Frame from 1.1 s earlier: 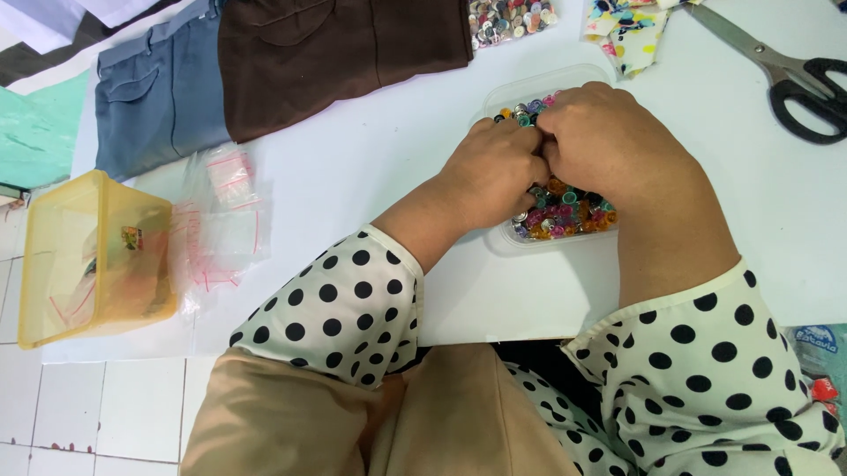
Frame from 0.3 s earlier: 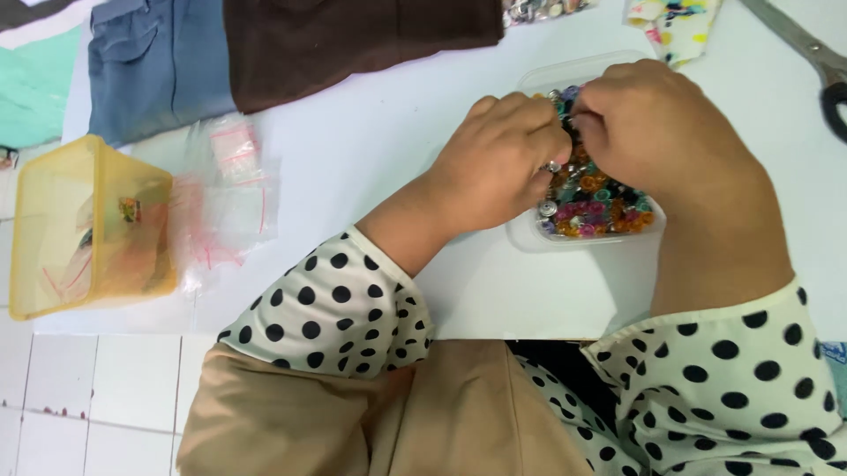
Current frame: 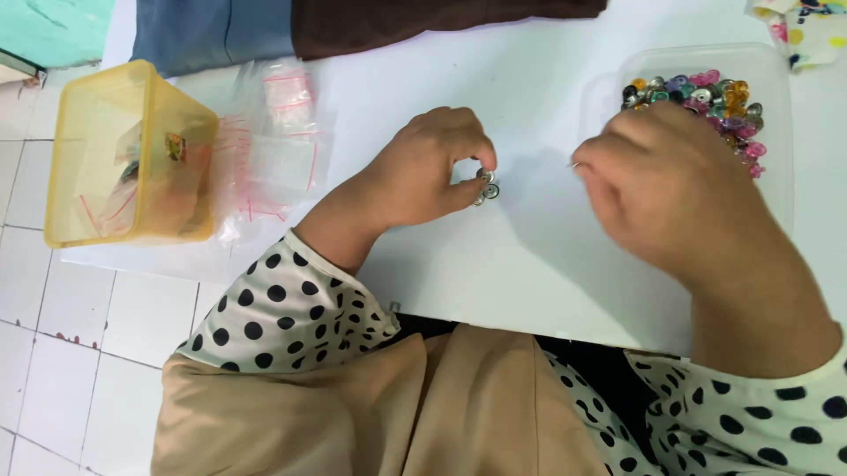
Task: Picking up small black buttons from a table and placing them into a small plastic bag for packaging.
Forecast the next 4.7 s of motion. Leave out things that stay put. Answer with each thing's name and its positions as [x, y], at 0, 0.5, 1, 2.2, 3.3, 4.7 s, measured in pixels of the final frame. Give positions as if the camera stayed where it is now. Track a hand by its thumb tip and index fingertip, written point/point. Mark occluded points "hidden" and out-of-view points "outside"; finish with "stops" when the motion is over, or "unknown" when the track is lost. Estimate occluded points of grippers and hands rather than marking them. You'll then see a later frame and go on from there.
small round dark button: [484, 175] [447, 182] [447, 182] [447, 182] [447, 182] hidden
small round dark button: [478, 198] [433, 188] [435, 193] hidden [441, 203] hidden
small round dark button: [576, 165] [482, 184] [478, 184] [478, 184] [478, 184] hidden
small round dark button: hidden hidden hidden hidden [487, 196] [493, 175]
left hand: [481, 180]/[491, 173] [435, 194]/[433, 185] [438, 178]/[443, 168] [678, 100]/[668, 113] [434, 194]/[431, 197] [512, 152]/[525, 116]
right hand: [593, 163]/[589, 176] [490, 201]/[489, 206] [599, 159]/[568, 146] [730, 93]/[723, 92] [488, 199]/[491, 201] [708, 98]/[688, 84]

